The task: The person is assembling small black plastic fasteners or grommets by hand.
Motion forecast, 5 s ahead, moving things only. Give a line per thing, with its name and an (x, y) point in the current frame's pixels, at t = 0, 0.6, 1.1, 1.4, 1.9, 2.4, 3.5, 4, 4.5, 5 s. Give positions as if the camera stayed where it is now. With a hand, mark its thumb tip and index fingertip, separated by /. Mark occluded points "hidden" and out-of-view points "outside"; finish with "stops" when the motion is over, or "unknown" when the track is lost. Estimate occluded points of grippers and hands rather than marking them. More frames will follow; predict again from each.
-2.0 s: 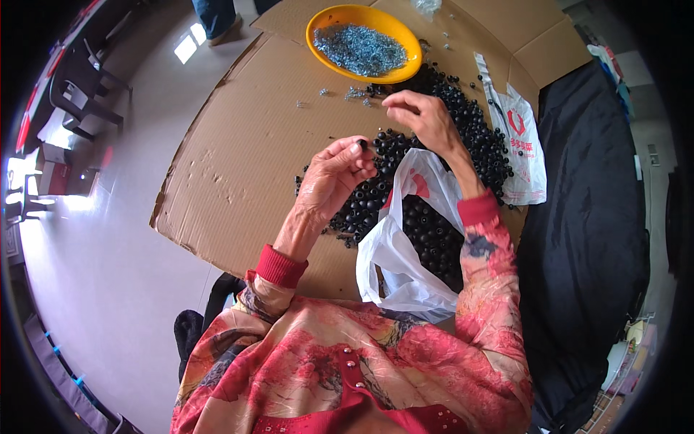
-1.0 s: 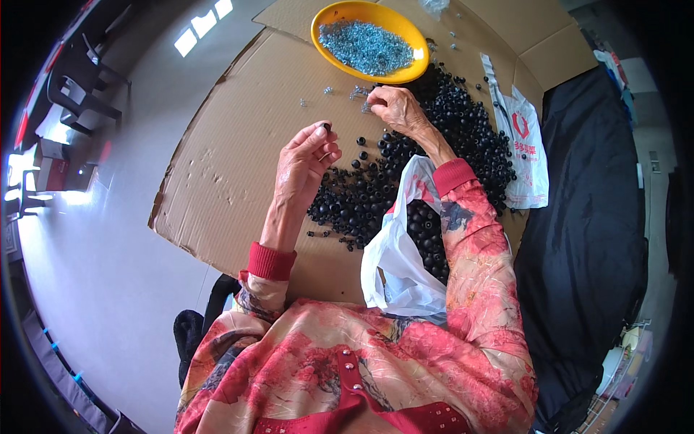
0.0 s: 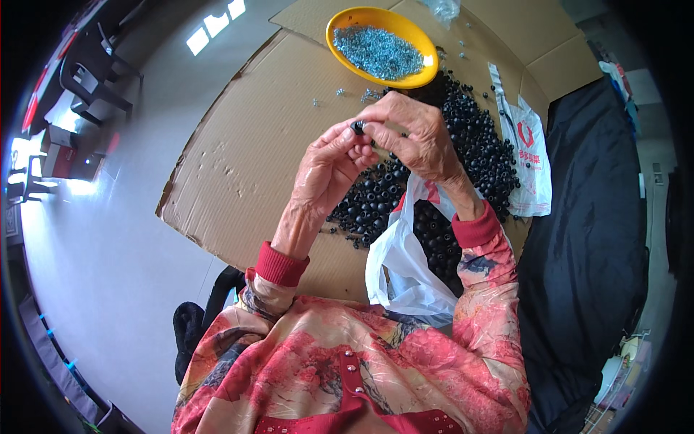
round black plastic bead: (358, 127) (363, 132) (340, 121) (338, 122) (334, 118) (345, 123) hidden (375, 129) (379, 132) (384, 134)
left hand: (346, 130)/(361, 122) (353, 135)/(363, 125) (330, 124)/(344, 118) (330, 125)/(342, 119) (324, 122)/(337, 114) (336, 127)/(348, 119) unknown
right hand: (371, 125)/(366, 117) (373, 131)/(368, 116) (380, 136)/(372, 133) (381, 137)/(375, 132) (412, 128)/(409, 126) (402, 132)/(399, 131) (397, 125)/(392, 108) (395, 127)/(390, 109) (394, 130)/(389, 120) (399, 131)/(393, 122)

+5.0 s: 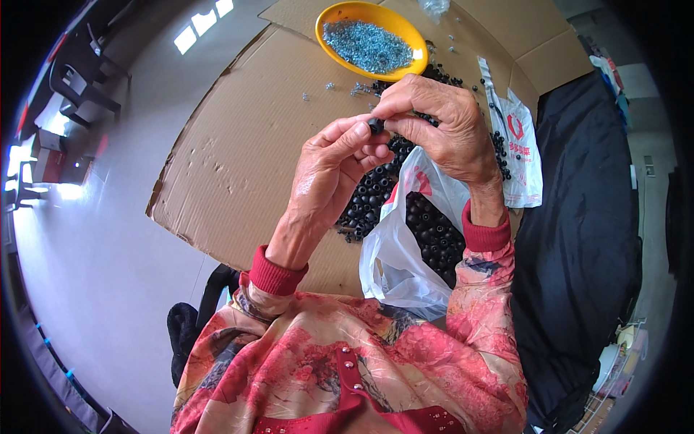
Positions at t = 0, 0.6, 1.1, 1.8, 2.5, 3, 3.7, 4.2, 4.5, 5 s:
left hand: (358, 123)/(375, 120) (358, 121)/(377, 116) (356, 120)/(375, 115) (357, 120)/(372, 113) (361, 122)/(373, 117) (359, 128)/(374, 122) (324, 112)/(336, 108) (322, 121)/(332, 120) (354, 125)/(362, 125) (367, 130)/(378, 120)
right hand: (390, 122)/(384, 113) (393, 115)/(388, 104) (391, 121)/(391, 103) (386, 127)/(388, 105) (384, 130)/(384, 108) (381, 140)/(381, 124) (438, 145)/(439, 140) (388, 135)/(378, 133) (389, 125)/(385, 109) (388, 139)/(387, 122)

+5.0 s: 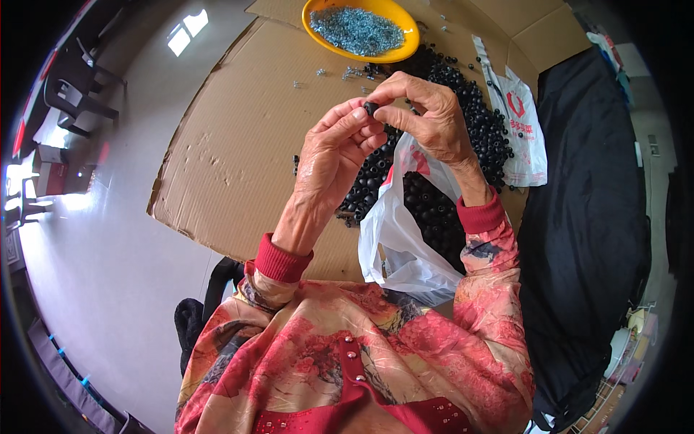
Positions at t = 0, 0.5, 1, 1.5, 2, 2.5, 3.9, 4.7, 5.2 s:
round black plastic bead: (371, 109) (374, 111) (378, 131) (333, 105) (344, 104) (339, 110) (350, 101) (360, 98) (364, 99)
small black plastic plunger: hidden hidden hidden hidden hidden hidden (384, 83) (368, 89) (372, 91)
tiny metal spring: hidden hidden (367, 89) (359, 93) (351, 98) hidden hidden hidden hidden
left hand: (355, 111)/(366, 101) (367, 118)/(365, 96) (363, 128)/(376, 125) (319, 107)/(338, 104) (332, 106)/(347, 103) (330, 113)/(341, 106) (336, 104)/(356, 97) (343, 102)/(363, 101) (347, 101)/(364, 100)
right hand: (377, 119)/(375, 101) (379, 122)/(374, 104) (382, 136)/(379, 122) (362, 94)/(365, 90) (358, 96)/(354, 93) (347, 107)/(348, 102) (392, 77)/(379, 76) (381, 87)/(367, 83) (381, 97)/(369, 85)

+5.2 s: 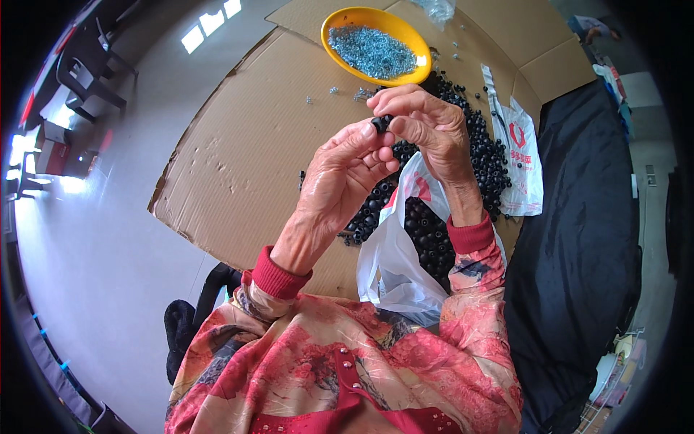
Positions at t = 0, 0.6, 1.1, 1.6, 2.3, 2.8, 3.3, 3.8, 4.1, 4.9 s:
round black plastic bead: (378, 125) (380, 129) (378, 129) (378, 131) (389, 144) (435, 194) hidden hidden hidden hidden
left hand: (362, 125)/(378, 125) (362, 126)/(379, 130) (360, 129)/(376, 129) (362, 130)/(377, 126) (370, 139)/(385, 132) (274, 130)/(283, 124) (285, 147)/(290, 142) (291, 150)/(294, 144) (295, 151)/(296, 143) (308, 157)/(306, 148)
right hand: (396, 125)/(385, 112) (397, 124)/(388, 113) (392, 136)/(395, 116) (385, 139)/(392, 121) (395, 156)/(400, 140) (438, 203)/(445, 191) (429, 203)/(436, 193) (371, 174)/(372, 171) (372, 185)/(372, 181) (383, 174)/(382, 166)

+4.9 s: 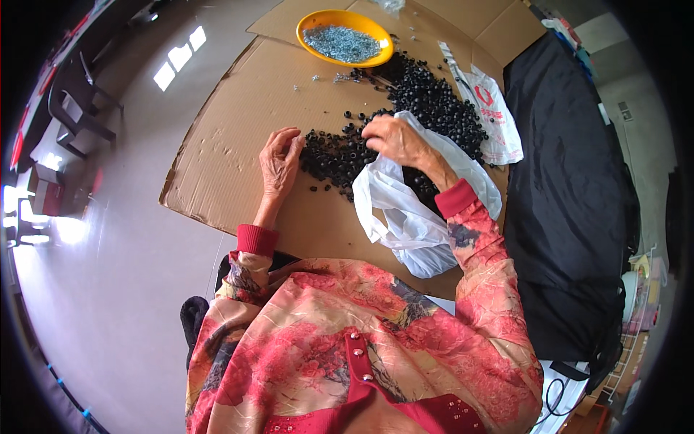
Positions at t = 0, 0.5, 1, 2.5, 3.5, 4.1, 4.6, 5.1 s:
round black plastic bead: hidden hidden (341, 102) (277, 109) (350, 93) (326, 111) (321, 99) (344, 93)
left hand: (302, 138)/(298, 133) (302, 141)/(299, 136) (314, 115)/(320, 112) (269, 113)/(280, 108) (341, 93)/(353, 97) (316, 112)/(328, 114) (312, 99)/(323, 102) (335, 94)/(349, 92)
right hand: (371, 142)/(368, 137) (352, 111)/(351, 113) (348, 105)/(343, 96) (298, 94)/(298, 92) (358, 93)/(356, 82) (388, 88)/(384, 82) (381, 96)/(380, 94) (367, 89)/(362, 83)

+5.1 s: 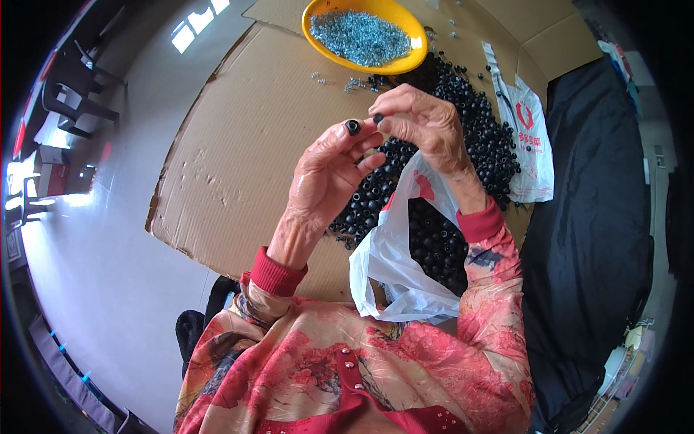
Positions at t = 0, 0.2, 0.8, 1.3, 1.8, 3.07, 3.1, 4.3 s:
round black plastic bead: (352, 127) (354, 132) (361, 126) (361, 123) (365, 122) (375, 135) (376, 135) (379, 141)
left hand: (340, 129)/(359, 125) (339, 134)/(361, 127) (345, 127)/(366, 121) (343, 129)/(363, 121) (351, 128)/(362, 115) (359, 139)/(377, 130) (359, 140)/(377, 131) (361, 143)/(377, 136)
right hand: (383, 124)/(378, 113) (378, 135)/(374, 119) (391, 125)/(386, 109) (383, 117)/(378, 104) (378, 122)/(378, 108) (389, 129)/(390, 120) (390, 129)/(390, 120) (386, 150)/(391, 131)

